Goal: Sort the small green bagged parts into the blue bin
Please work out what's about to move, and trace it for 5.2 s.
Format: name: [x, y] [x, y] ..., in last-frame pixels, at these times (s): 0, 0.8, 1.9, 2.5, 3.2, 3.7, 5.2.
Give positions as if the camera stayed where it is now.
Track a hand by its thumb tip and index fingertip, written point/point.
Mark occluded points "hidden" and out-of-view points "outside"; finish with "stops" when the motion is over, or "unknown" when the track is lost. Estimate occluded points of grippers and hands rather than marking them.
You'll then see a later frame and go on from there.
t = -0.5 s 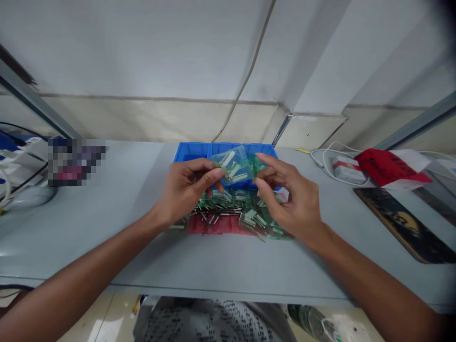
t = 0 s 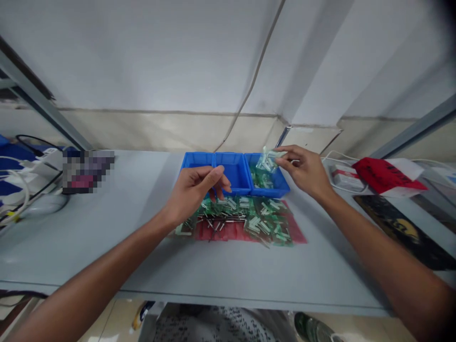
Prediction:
small green bag of parts: [268, 160] [259, 173] [259, 173] [259, 173] hidden hidden hidden
small green bag of parts: hidden hidden [243, 188] [245, 188] [258, 172] [258, 175] hidden
left hand: [226, 168]/[230, 189] [215, 167]/[214, 174] [231, 182]/[234, 162] [237, 191]/[229, 193] [225, 176]/[223, 180] [219, 170]/[218, 175] [236, 185]/[236, 168]
right hand: [273, 158]/[272, 151] [229, 216]/[222, 204] [257, 191]/[248, 191] [247, 194]/[248, 194] [261, 182]/[262, 186] [252, 201]/[243, 195] [260, 193]/[255, 175]

